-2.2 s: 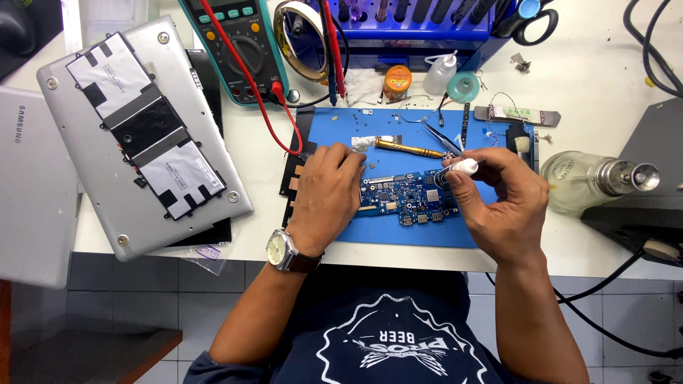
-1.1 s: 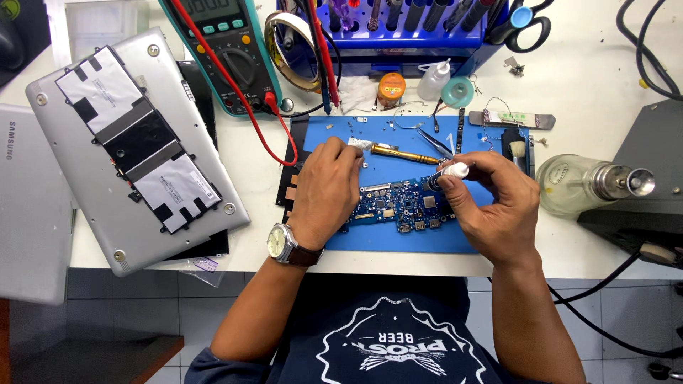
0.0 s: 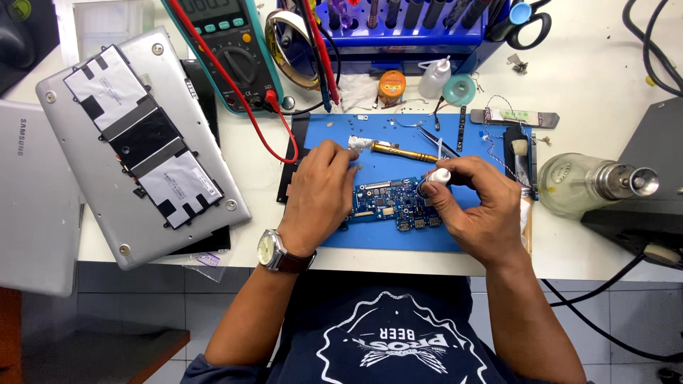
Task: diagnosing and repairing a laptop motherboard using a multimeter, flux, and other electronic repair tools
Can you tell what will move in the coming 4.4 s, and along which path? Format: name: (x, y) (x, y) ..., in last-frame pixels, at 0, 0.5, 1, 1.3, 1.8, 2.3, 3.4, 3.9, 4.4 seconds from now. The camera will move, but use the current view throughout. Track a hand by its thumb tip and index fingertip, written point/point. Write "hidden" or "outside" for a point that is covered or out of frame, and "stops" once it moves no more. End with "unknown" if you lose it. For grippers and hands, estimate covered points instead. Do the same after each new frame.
small white-capped dropper bottle: (435, 181) (430, 186) (430, 185) (447, 174) (458, 173) (474, 168) stops
left hand: (352, 165)/(356, 160) (355, 165)/(359, 160) (354, 167)/(355, 168) (353, 170)/(356, 164) (367, 221)/(355, 189) (362, 205)/(354, 173) stops
right hand: (431, 182)/(440, 169) (424, 184)/(434, 171) (426, 187)/(436, 173) (448, 171)/(451, 157) (447, 175)/(461, 154) (465, 173)/(470, 155) (469, 172)/(476, 154) (463, 174)/(470, 155) (463, 175)/(469, 156)

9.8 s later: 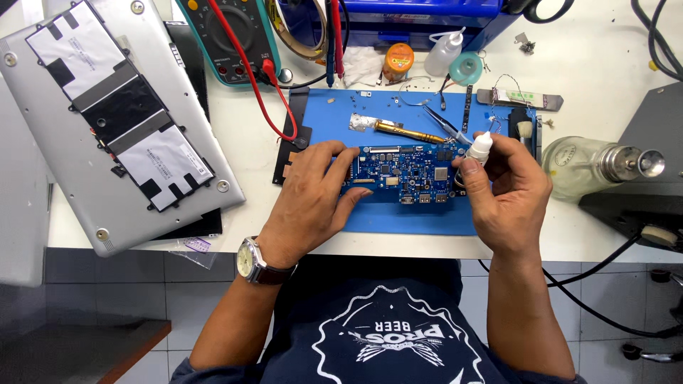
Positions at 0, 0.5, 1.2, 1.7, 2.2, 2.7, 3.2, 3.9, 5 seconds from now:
blue laptop motherboard: (404, 173) (403, 174) (403, 175) (401, 195) stops
small white-capped dropper bottle: (478, 153) (477, 153) (478, 153) (454, 172) (448, 177) (447, 174) (448, 170) (452, 172) (458, 179)
left hand: (365, 187)/(358, 150) (363, 189)/(356, 151) (365, 189)/(357, 152) (368, 212)/(360, 174) (354, 155)/(351, 145) (346, 160)/(355, 141) (359, 149)/(357, 147) (363, 158)/(361, 160) (375, 217)/(384, 174)
right hand: (467, 158)/(473, 138) (465, 159)/(472, 140) (466, 161)/(473, 140) (446, 179)/(453, 158) (440, 185)/(446, 165) (441, 181)/(444, 161) (442, 178)/(446, 157) (444, 177)/(450, 161) (454, 173)/(459, 168)

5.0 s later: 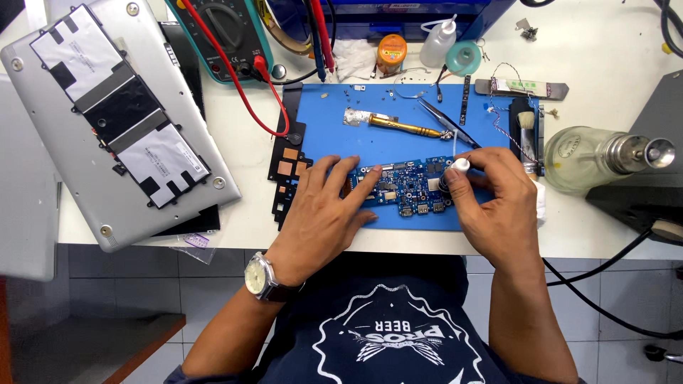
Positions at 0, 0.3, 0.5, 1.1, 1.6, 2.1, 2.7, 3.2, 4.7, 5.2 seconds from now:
blue laptop motherboard: (397, 186) (398, 184) (406, 166) (416, 144) (417, 140) (418, 142) (418, 143) (415, 144) (413, 153) (414, 153)
small white-capped dropper bottle: (455, 173) (461, 169) (483, 153) (496, 131) (495, 124) (496, 126) (496, 130) (495, 130) (495, 141) (495, 142)
left hand: (371, 213)/(379, 169) (368, 204)/(381, 169) (364, 172)/(382, 155) (365, 155)/(393, 141) (373, 155)/(390, 138) (378, 161)/(381, 145) (373, 159)/(380, 147) (373, 159)/(375, 150) (377, 173)/(373, 159) (377, 172)/(373, 160)
right hand: (450, 167)/(456, 161) (463, 164)/(463, 160) (489, 148)/(488, 139) (502, 127)/(504, 115) (500, 116)/(501, 108) (501, 118)/(503, 114) (501, 122)/(504, 113) (501, 123)/(503, 115) (500, 135)/(505, 124) (502, 135)/(505, 126)

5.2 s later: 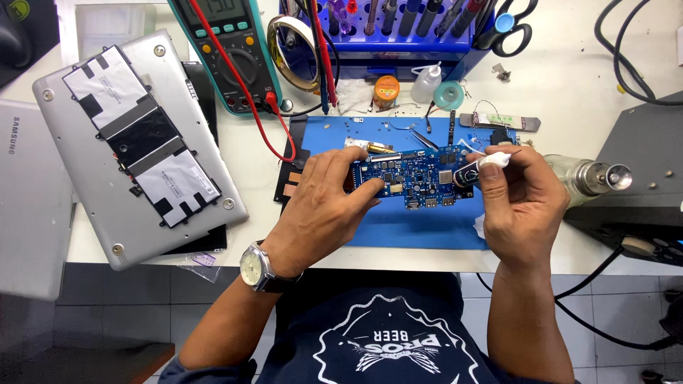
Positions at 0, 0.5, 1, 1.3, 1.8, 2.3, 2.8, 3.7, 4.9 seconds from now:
blue laptop motherboard: (410, 177) (409, 177) (409, 176) (409, 178) (409, 178) (409, 179) (410, 179) (392, 197) (387, 200)
small white-capped dropper bottle: (480, 167) (478, 167) (478, 166) (477, 166) (479, 168) (479, 170) (480, 172) (445, 186) (442, 191)
left hand: (377, 194)/(373, 183) (375, 195)/(372, 183) (376, 195)/(372, 181) (375, 196)/(372, 182) (376, 197)/(372, 183) (376, 196)/(373, 185) (376, 195)/(374, 186) (359, 213)/(364, 192) (356, 189)/(359, 189)
right hand: (486, 162)/(488, 153) (482, 163)/(486, 154) (482, 161)/(486, 152) (482, 161)/(486, 153) (484, 163)/(486, 155) (484, 164)/(487, 156) (485, 165)/(488, 158) (446, 183)/(448, 176) (443, 186)/(445, 180)

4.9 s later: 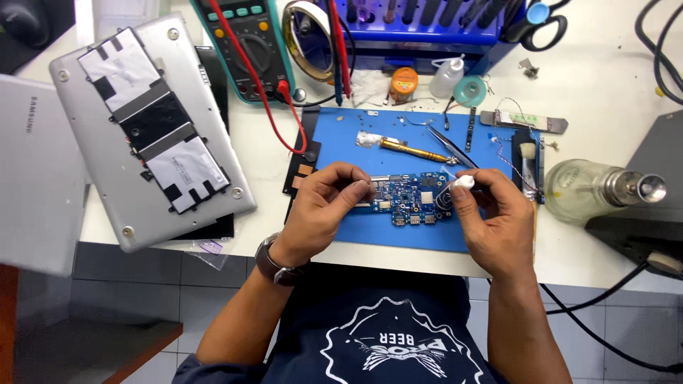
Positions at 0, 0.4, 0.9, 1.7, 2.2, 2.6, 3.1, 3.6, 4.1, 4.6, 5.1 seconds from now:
small white-capped dropper bottle: (456, 191) (448, 189) (430, 179) (442, 167) (415, 198) (403, 195) (401, 195) (402, 194) (404, 195) (436, 170) (414, 152)
left hand: (365, 185)/(368, 185) (328, 166)/(338, 160) (330, 164)/(343, 154) (330, 162)/(341, 160) (333, 168)/(343, 162) (336, 174)/(344, 168) (338, 174)/(348, 168) (341, 176)/(352, 168) (354, 185)/(358, 180) (350, 183)/(353, 177) (371, 160)/(373, 161)
right hand: (457, 186)/(460, 180) (448, 186)/(451, 178) (429, 180)/(434, 166) (436, 168)/(449, 139) (398, 202)/(413, 189) (383, 188)/(399, 187) (382, 187)/(393, 187) (382, 188)/(393, 185) (386, 186)/(397, 185) (431, 174)/(439, 158) (402, 156)/(408, 137)

